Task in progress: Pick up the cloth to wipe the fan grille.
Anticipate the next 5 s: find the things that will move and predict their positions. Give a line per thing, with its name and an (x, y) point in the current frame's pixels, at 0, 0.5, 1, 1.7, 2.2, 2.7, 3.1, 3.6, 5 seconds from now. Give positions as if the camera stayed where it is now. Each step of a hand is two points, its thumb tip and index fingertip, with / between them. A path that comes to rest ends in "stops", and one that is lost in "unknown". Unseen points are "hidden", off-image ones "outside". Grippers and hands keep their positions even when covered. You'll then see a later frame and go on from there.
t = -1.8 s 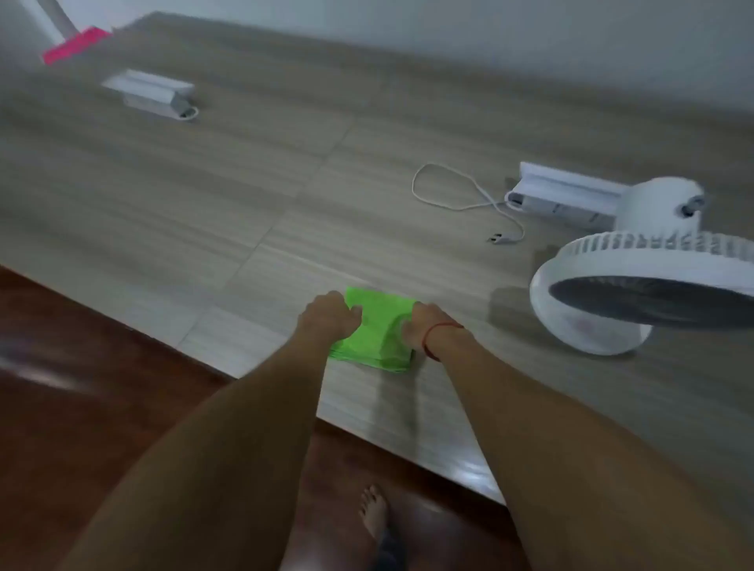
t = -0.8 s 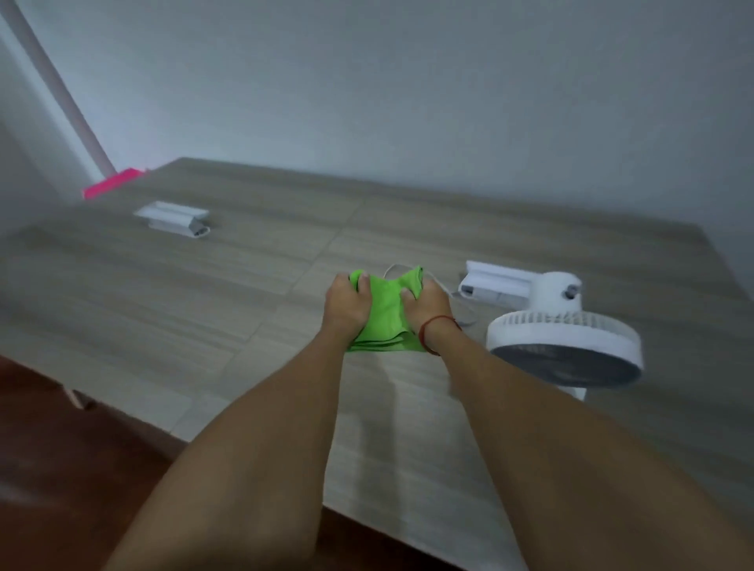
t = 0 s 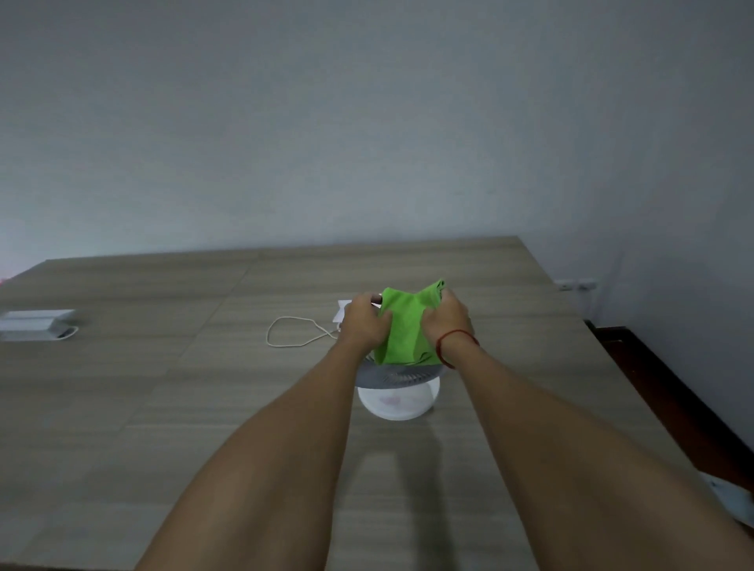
green cloth: (408, 326) (396, 342) (419, 339) (411, 327) (436, 347) (417, 323) (434, 370) (378, 331) (378, 342)
white desk fan: (398, 372) (392, 354) (392, 352) stops
left hand: (388, 314)/(385, 307) (367, 322)/(365, 340) (363, 322)/(364, 332) (364, 321)/(364, 337) (361, 317)/(360, 332) (363, 318)/(365, 335) (359, 317)/(359, 333) (356, 315)/(365, 333) (351, 319)/(341, 324)
right hand: (433, 312)/(435, 302) (405, 323)/(428, 299) (433, 328)/(433, 322) (422, 316)/(429, 316) (446, 337)/(433, 343) (428, 314)/(429, 317) (431, 341)/(422, 350) (385, 311)/(381, 308) (416, 297)/(411, 301)

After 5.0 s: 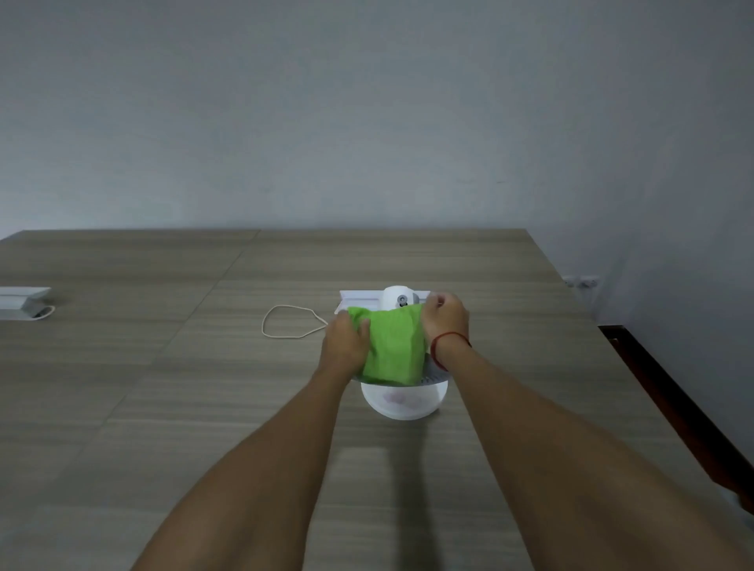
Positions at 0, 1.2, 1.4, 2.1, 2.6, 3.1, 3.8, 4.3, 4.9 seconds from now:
green cloth: (392, 344) (368, 334) (382, 336) (346, 361) (364, 340) (366, 372) (402, 327) (412, 319) (421, 319)
white desk fan: (401, 353) (403, 343) (406, 345) (389, 333) (396, 329) (395, 325) (409, 330) (409, 335) (397, 325)
left hand: (363, 318)/(351, 322) (371, 321)/(360, 318) (390, 322)/(384, 296) (338, 329)/(354, 336) (348, 312)/(361, 324) (358, 339)/(376, 339) (403, 301)/(398, 284) (372, 305)/(371, 306) (369, 309)/(363, 301)
right hand: (436, 296)/(429, 301) (435, 316)/(429, 324) (430, 303)/(423, 318) (412, 302)/(413, 324) (418, 299)/(422, 323) (425, 300)/(427, 318) (437, 271)/(416, 297) (436, 299)/(437, 303) (428, 302)/(428, 297)

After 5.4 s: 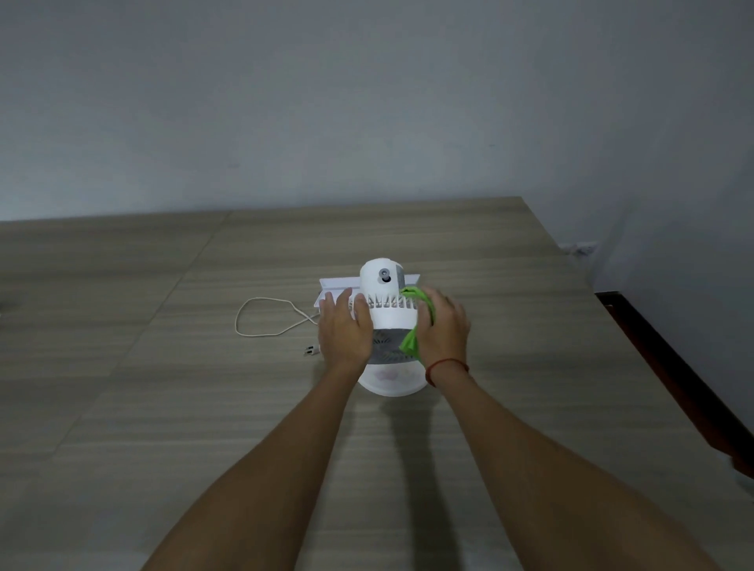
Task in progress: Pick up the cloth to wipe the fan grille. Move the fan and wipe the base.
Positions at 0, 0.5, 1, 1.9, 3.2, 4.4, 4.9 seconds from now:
green cloth: (416, 320) (395, 314) (421, 303) (455, 339) (399, 345) (394, 457) (394, 457)
white desk fan: (389, 326) (382, 324) (387, 324) (397, 322) (393, 293) stops
left hand: (358, 295)/(352, 295) (354, 290)/(358, 306) (359, 296)/(358, 298) (360, 294)/(358, 289) (368, 319)/(373, 343) (360, 394)/(353, 399) (356, 349)/(355, 349)
right hand: (422, 304)/(416, 294) (399, 294)/(391, 283) (425, 285)/(423, 290) (461, 320)/(457, 329) (419, 315)/(418, 316) (413, 387)/(421, 377) (435, 348)/(437, 338)

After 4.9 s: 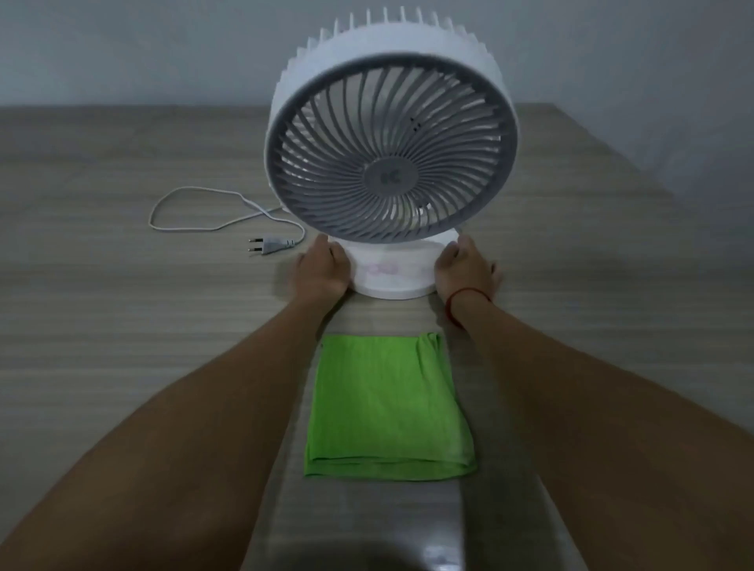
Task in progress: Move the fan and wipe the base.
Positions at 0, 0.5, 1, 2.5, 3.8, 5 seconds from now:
green cloth: (386, 406) (386, 406) (386, 406) (461, 468) (459, 448) (502, 419)
white desk fan: (392, 171) (392, 154) (397, 233) (405, 329) (403, 311) (423, 318)
left hand: (332, 243)/(330, 250) (328, 274)/(325, 275) (309, 402)/(308, 381) (299, 516)/(281, 485) (321, 503)/(292, 427) (330, 494)/(307, 419)
right hand: (456, 245)/(457, 236) (457, 276)/(460, 270) (490, 390)/(488, 365) (523, 485)/(537, 452) (407, 514)/(404, 441) (468, 431)/(468, 388)

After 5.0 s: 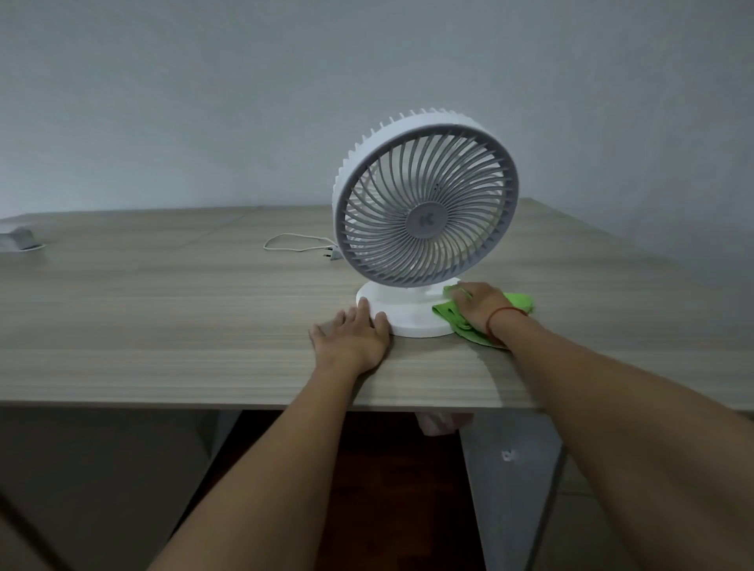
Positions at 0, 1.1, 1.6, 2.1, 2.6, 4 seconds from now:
green cloth: (481, 317) (475, 309) (442, 330) (445, 336) (413, 329) (381, 319)
left hand: (380, 312)/(366, 297) (379, 310)/(362, 301) (386, 301)/(383, 333) (424, 315)/(398, 331) (372, 303)/(366, 303) (432, 312)/(394, 298)
right hand: (453, 292)/(456, 289) (437, 294)/(443, 290) (486, 287)/(489, 295) (459, 315)/(474, 318) (427, 313)/(432, 306) (451, 306)/(449, 305)

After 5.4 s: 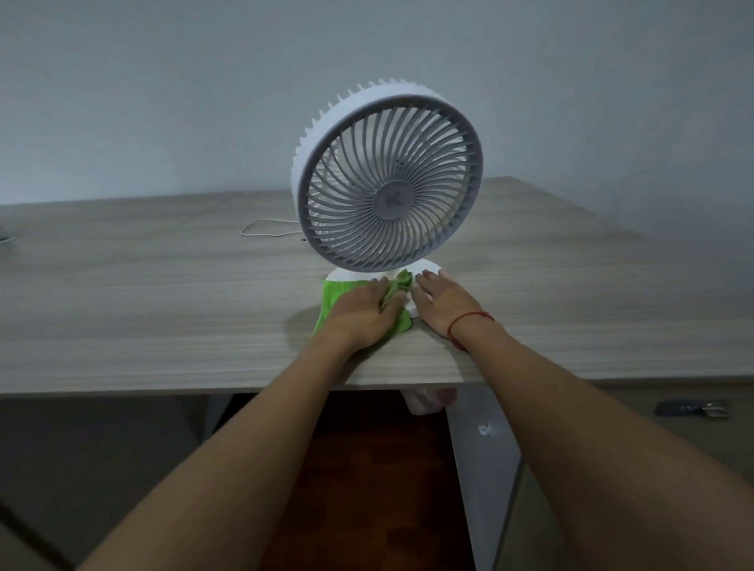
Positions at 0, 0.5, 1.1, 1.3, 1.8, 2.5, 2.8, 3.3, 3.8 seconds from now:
green cloth: (360, 301) (328, 286) (357, 302) (361, 301) (353, 289) (379, 303) (395, 293) (429, 278) (399, 296)
white desk fan: (390, 199) (368, 199) stops
left hand: (400, 293)/(387, 278) (357, 271)/(351, 265) (385, 289)/(380, 301) (375, 286)/(365, 283) (378, 270)/(374, 280) (336, 273)/(337, 294) (345, 283)/(340, 273) stops
right hand: (417, 286)/(420, 283) (389, 296)/(407, 275) (393, 299)/(412, 272) (388, 299)/(407, 274) (389, 301)/(416, 272) (399, 279)/(401, 267) (379, 281)/(398, 265) (424, 265)/(432, 263) (371, 293)/(373, 282)

